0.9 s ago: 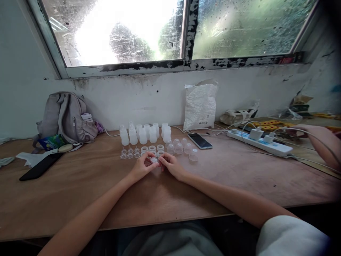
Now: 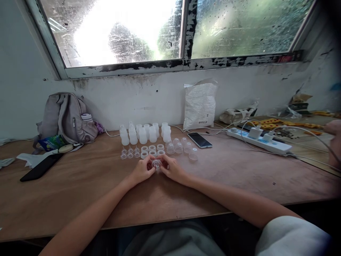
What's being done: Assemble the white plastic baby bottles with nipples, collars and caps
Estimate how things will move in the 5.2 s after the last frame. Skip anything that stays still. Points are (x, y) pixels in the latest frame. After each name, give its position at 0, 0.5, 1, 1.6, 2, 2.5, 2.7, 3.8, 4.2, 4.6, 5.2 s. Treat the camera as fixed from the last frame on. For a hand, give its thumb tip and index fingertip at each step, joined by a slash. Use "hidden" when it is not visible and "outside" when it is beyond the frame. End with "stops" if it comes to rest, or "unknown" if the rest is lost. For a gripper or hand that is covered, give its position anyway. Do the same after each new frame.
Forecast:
right hand: (160, 165)/(156, 160) (161, 167)/(158, 163) (159, 164)/(158, 161) (159, 164)/(158, 162) (159, 165)/(158, 163) (160, 167)/(159, 164) (160, 168)/(158, 164) (159, 165)/(157, 160) (159, 165)/(157, 164) (155, 142)/(152, 142) (138, 127)/(139, 127)

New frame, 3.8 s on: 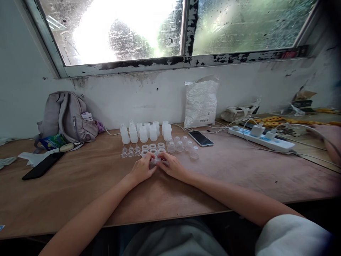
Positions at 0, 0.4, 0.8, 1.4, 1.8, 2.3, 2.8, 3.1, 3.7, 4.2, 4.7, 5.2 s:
white collar with clear nipple: (156, 161) (156, 162) (154, 164) (153, 164) (153, 164) (152, 159) (148, 154) (151, 154) (149, 153) (153, 155) stops
white plastic baby bottle: hidden hidden hidden hidden hidden (143, 111) (158, 158) (161, 159) (160, 160) (154, 167) stops
left hand: (157, 165)/(156, 159) (157, 164)/(156, 163) (156, 164)/(155, 160) (155, 164)/(154, 161) (155, 163)/(155, 160) (152, 159)/(153, 155) (146, 152)/(148, 150) (149, 154)/(153, 151) (151, 154)/(149, 148) (157, 156)/(154, 151) (158, 156)/(156, 150) (157, 160)/(154, 151)
right hand: (160, 163)/(158, 158) (160, 163)/(158, 163) (155, 140)/(153, 140) (139, 126)/(139, 125) (141, 124)/(140, 123) (142, 109)/(142, 110) (164, 149)/(164, 145) (163, 152)/(163, 147) (159, 166)/(158, 154) (154, 173)/(151, 162) (154, 173)/(151, 164) (154, 174)/(150, 160)

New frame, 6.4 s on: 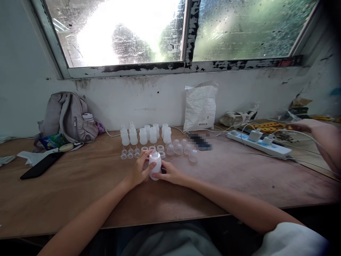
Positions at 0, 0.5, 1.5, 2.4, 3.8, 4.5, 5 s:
white collar with clear nipple: (155, 156) (155, 156) (156, 155) (162, 156) (171, 165) (167, 158) (168, 162)
white plastic baby bottle: (155, 169) (155, 168) (156, 167) (158, 167) (157, 168) (154, 161) (156, 164)
left hand: (156, 163)/(156, 152) (156, 165)/(154, 152) (159, 165)/(156, 150) (165, 178)/(163, 158) (157, 176)/(155, 163) (157, 163)/(152, 156) (159, 170)/(153, 159)
right hand: (154, 176)/(150, 161) (154, 175)/(150, 161) (156, 176)/(156, 153) (163, 160)/(160, 152) (166, 156)/(169, 167) (165, 160)/(163, 156) (166, 157)/(165, 163)

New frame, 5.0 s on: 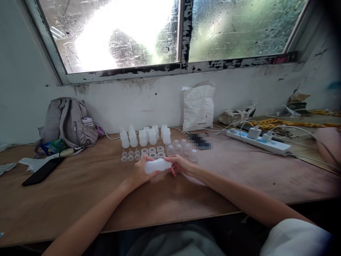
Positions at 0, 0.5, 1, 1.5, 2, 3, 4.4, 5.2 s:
white collar with clear nipple: (168, 164) (168, 161) (154, 156) (144, 151) (153, 152) (153, 154) (153, 154) (168, 160)
white plastic baby bottle: (156, 166) (157, 163) (154, 174) (143, 160) (153, 162) stops
clear dome bottle cap: (193, 156) (193, 156) (193, 156) (193, 156) (189, 155) (151, 138) (148, 150) (171, 160)
left hand: (159, 171)/(153, 161) (158, 168)/(152, 158) (161, 181)/(164, 174) (152, 165)/(149, 158) (158, 167)/(155, 158) (159, 173)/(156, 163) (159, 174)/(158, 165) (155, 163)/(152, 157)
right hand: (165, 158)/(166, 164) (165, 155)/(164, 161) (146, 161)/(143, 157) (137, 154)/(137, 152) (188, 158)/(185, 152) (161, 139)/(155, 130) (150, 156)/(151, 150) (170, 154)/(171, 160)

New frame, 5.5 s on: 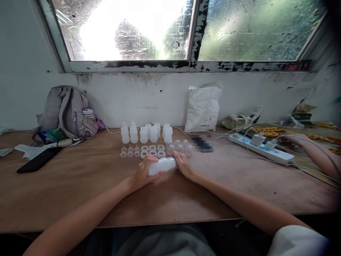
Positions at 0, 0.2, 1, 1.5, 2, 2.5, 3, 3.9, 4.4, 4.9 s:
white collar with clear nipple: (173, 163) (173, 165) (171, 166) (172, 166) (166, 163) (171, 165) (174, 167) (174, 160) (155, 121) hidden
white plastic baby bottle: (160, 166) (162, 170) (156, 165) (159, 168) (156, 163) (160, 165) (162, 165) (163, 161) (146, 131) (144, 113)
clear dome bottle cap: (177, 162) (177, 164) (176, 167) (178, 166) (173, 164) (179, 166) (182, 167) (180, 160) (158, 118) (145, 105)
left hand: (160, 173)/(158, 162) (161, 179)/(161, 170) (153, 160)/(151, 160) (158, 173)/(154, 163) (149, 154)/(149, 156) (155, 157)/(154, 159) (157, 160)/(154, 160) (153, 153)/(154, 156) (135, 144)/(140, 145) (143, 157)/(147, 156)
right hand: (174, 151)/(174, 159) (171, 153)/(174, 163) (174, 159)/(175, 165) (169, 156)/(170, 161) (166, 160)/(162, 160) (173, 149)/(169, 158) (174, 150)/(172, 160) (176, 145)/(172, 152) (158, 119)/(157, 115) (142, 108)/(144, 104)

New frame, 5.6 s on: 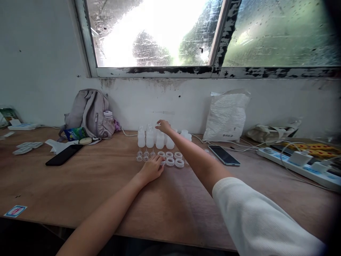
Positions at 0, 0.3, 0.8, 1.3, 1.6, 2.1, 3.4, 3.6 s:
clear silicone nipple: (153, 154) (155, 156) (159, 160) (164, 165) (170, 178) (171, 177) (173, 173) (175, 175)
white screw collar ring: (162, 161) (162, 161) (162, 161) (162, 161) (162, 161) (163, 161) (173, 171) (175, 174)
left hand: (163, 166)/(166, 162) (158, 160)/(160, 158) (156, 159)/(156, 155) (164, 163)/(166, 162) (173, 170)/(175, 167) (167, 165)/(166, 164) (173, 165)/(173, 168) (174, 165)/(173, 166)
right hand: (156, 127)/(157, 124) (156, 126)/(156, 121) (179, 172)/(174, 169) (182, 170)/(178, 165) (183, 170)/(178, 165) (183, 169)/(179, 165) (182, 175)/(176, 169) (180, 174)/(177, 170)

